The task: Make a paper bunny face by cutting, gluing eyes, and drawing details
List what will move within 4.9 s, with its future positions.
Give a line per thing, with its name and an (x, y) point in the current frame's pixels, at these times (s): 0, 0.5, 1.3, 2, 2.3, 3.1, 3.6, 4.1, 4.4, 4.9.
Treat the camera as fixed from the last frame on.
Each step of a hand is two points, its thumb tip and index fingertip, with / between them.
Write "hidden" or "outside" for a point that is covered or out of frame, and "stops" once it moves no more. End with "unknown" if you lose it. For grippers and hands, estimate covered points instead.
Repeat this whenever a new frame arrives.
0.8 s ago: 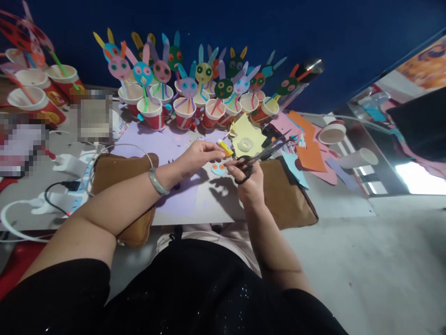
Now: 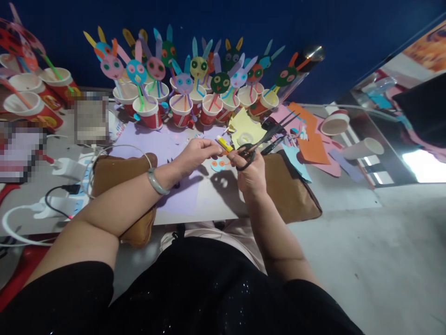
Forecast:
black-handled scissors: (259, 144) (255, 145) (245, 167) (248, 166) (249, 167) (252, 167) (259, 149) (259, 144) (250, 148) (246, 149)
small orange paper piece: (226, 154) (226, 154) (227, 155) (226, 156) (226, 157) (226, 158) (226, 156) (226, 156) (225, 162) (224, 163)
left hand: (223, 149)/(223, 152) (227, 154)/(222, 156) (225, 158)/(222, 156) (225, 160)/(224, 159) (224, 161)/(225, 160) (229, 163)/(223, 162) (225, 155)/(223, 158) (224, 153)/(223, 159) (225, 159)/(221, 163) (221, 163)/(217, 165)
right hand: (228, 148)/(241, 152) (226, 150)/(238, 153) (242, 184)/(256, 176) (248, 181)/(264, 174) (250, 177)/(265, 174) (253, 175)/(269, 171) (234, 163)/(246, 160) (227, 155)/(240, 154) (224, 163)/(237, 159) (225, 164)/(238, 160)

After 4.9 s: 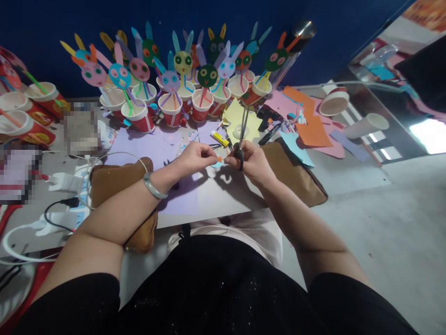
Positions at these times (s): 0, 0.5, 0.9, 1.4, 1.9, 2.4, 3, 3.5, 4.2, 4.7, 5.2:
black-handled scissors: (241, 142) (256, 138) (255, 141) stops
left hand: (217, 160)/(214, 162) (212, 157)/(209, 160) (216, 160)/(213, 161) (216, 161)/(215, 164) (206, 160)/(209, 160) (209, 169)/(208, 173) stops
right hand: (220, 160)/(234, 154) (259, 145)/(263, 140) (256, 149)/(267, 147) (218, 162)/(221, 162) (216, 161)/(223, 165) (217, 164)/(222, 166) (221, 163)/(224, 168) (218, 175)/(216, 168) (216, 178)/(216, 170) stops

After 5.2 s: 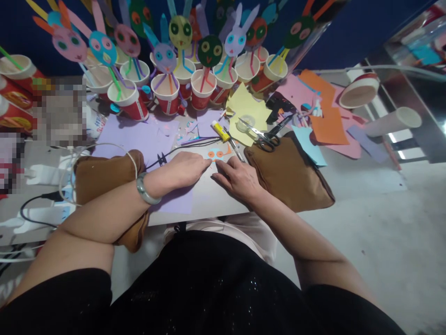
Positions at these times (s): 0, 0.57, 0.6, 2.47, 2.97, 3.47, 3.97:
yellow glue stick: (221, 131) (221, 131) (221, 131) (236, 152) (227, 157) (224, 158) (233, 155)
right hand: (213, 174)/(216, 164) (212, 174)/(215, 165) (212, 175)/(215, 165) (233, 152)/(235, 148) (222, 158)/(226, 155) (217, 160)/(217, 156) (227, 155)/(229, 151)

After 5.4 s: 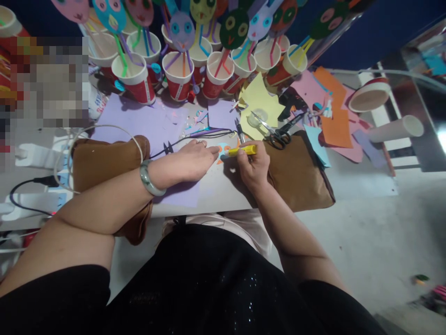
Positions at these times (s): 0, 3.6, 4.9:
yellow glue stick: (245, 150) (234, 146) (250, 150)
right hand: (239, 149)/(239, 148) (226, 154)/(230, 156) (237, 168)/(232, 161)

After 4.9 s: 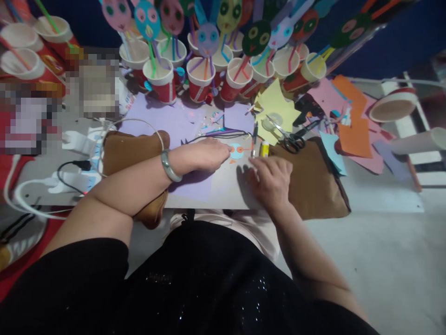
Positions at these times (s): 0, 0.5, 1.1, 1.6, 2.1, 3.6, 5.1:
small orange paper piece: (232, 162) hidden hidden hidden hidden (251, 156) (241, 153)
right hand: (251, 169)/(246, 161) (237, 186)/(234, 183) (230, 178)/(231, 168) (244, 206)/(241, 200) (248, 209)/(247, 210) (246, 164)/(242, 157) (233, 149)/(245, 160)

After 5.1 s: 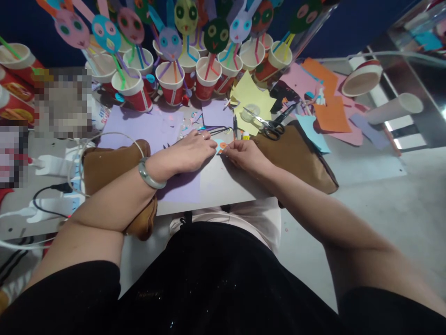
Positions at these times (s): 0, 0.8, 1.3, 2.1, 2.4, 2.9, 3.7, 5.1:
right hand: (214, 146)/(228, 155) (224, 153)/(228, 154) (224, 152)/(228, 154) (228, 161)/(227, 159) (220, 163)/(221, 157) (219, 165)/(221, 158) (220, 164)/(223, 160) (216, 171)/(221, 167)

